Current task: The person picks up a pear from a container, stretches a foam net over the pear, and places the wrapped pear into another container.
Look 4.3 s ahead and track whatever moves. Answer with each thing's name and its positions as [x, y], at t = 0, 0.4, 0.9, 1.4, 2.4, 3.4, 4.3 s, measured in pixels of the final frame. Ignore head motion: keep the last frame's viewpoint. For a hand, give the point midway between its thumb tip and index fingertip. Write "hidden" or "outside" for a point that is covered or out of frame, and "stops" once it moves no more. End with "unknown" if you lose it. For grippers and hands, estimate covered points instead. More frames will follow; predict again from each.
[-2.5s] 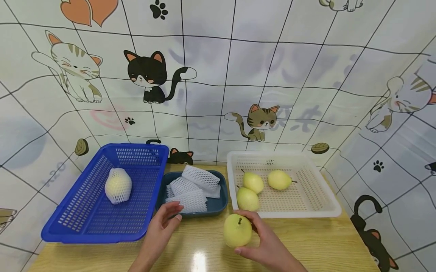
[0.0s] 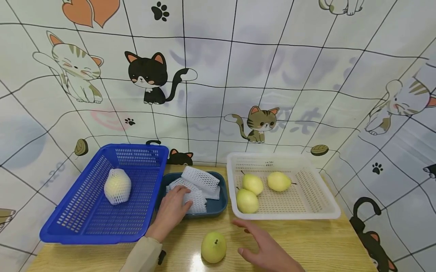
white foam net sleeve: [192, 201] [191, 200] [191, 195] [195, 196] [208, 211] [207, 220] [201, 234]
left hand: [193, 198] [191, 198] [189, 188] [191, 185] [208, 203] [206, 206] [212, 203]
right hand: [238, 236] [244, 233] [247, 227] [247, 224] [230, 196] [223, 202] [221, 208]

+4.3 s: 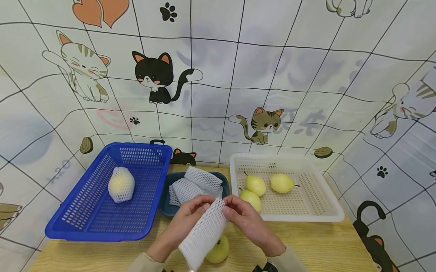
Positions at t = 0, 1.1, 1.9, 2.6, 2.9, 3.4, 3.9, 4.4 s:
white foam net sleeve: [204, 233] [216, 227] [217, 239] [217, 243] [217, 244] [216, 245] stops
left hand: [216, 203] [209, 205] [211, 218] [211, 227] [210, 229] [207, 229] [205, 235] [204, 238]
right hand: [224, 208] [229, 212] [227, 227] [228, 232] [229, 233] [228, 236] stops

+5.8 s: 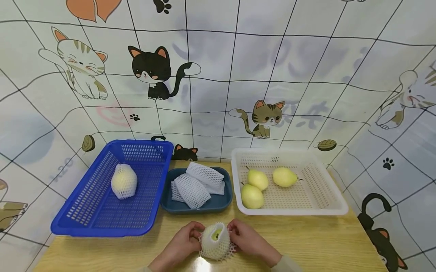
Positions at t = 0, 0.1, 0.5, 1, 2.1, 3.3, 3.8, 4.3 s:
yellow pear: [215, 243] [215, 243] [215, 243] [215, 243] [212, 233] [214, 234] [209, 230] [213, 222]
white foam net sleeve: [216, 243] [216, 242] [216, 242] [215, 240] [212, 234] [214, 234] [209, 231] [213, 222]
left hand: [205, 240] [205, 239] [205, 236] [204, 234] [203, 228] [216, 232] [213, 224] [212, 214]
right hand: [230, 235] [230, 235] [230, 234] [230, 233] [228, 226] [236, 231] [236, 233] [226, 227]

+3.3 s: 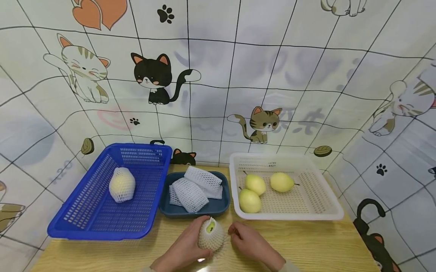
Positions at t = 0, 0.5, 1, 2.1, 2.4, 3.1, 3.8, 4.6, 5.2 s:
yellow pear: [212, 236] [207, 233] [211, 224] [206, 216] [201, 210] [161, 178] [141, 177] [148, 178] [147, 185]
white foam net sleeve: [212, 237] [207, 234] [211, 225] [206, 216] [201, 211] [161, 178] [141, 179] [148, 181] [147, 186]
left hand: [214, 235] [211, 227] [210, 218] [211, 217] [205, 210] [162, 178] [141, 178] [148, 183] [155, 170]
right hand: [233, 235] [233, 237] [223, 231] [223, 225] [236, 218] [250, 211] [249, 212] [248, 213] [252, 211]

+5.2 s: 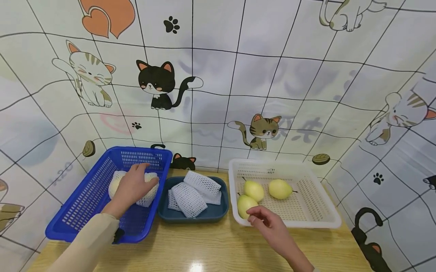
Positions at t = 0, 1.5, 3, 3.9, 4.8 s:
yellow pear: [254, 190] [254, 190] [254, 189] [260, 177] [250, 195]
left hand: [155, 173] [189, 209] [185, 213] [184, 212] [185, 209]
right hand: [251, 216] [264, 185] [251, 191] [259, 174] [249, 191]

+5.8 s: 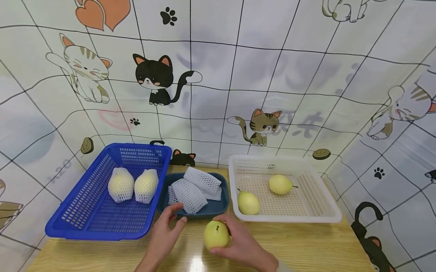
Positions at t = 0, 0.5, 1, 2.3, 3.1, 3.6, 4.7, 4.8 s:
yellow pear: [217, 236] [211, 246] stops
white foam net sleeve: [202, 180] [202, 180] [202, 180] [203, 181] [208, 185] [215, 198] [207, 195] [207, 195]
left hand: [186, 209] [187, 210] [187, 204] [193, 175] [195, 178] [201, 192] [194, 202] [191, 200]
right hand: [214, 235] [210, 245] [210, 244] [233, 239] [250, 214] [241, 201] [230, 189] [231, 188]

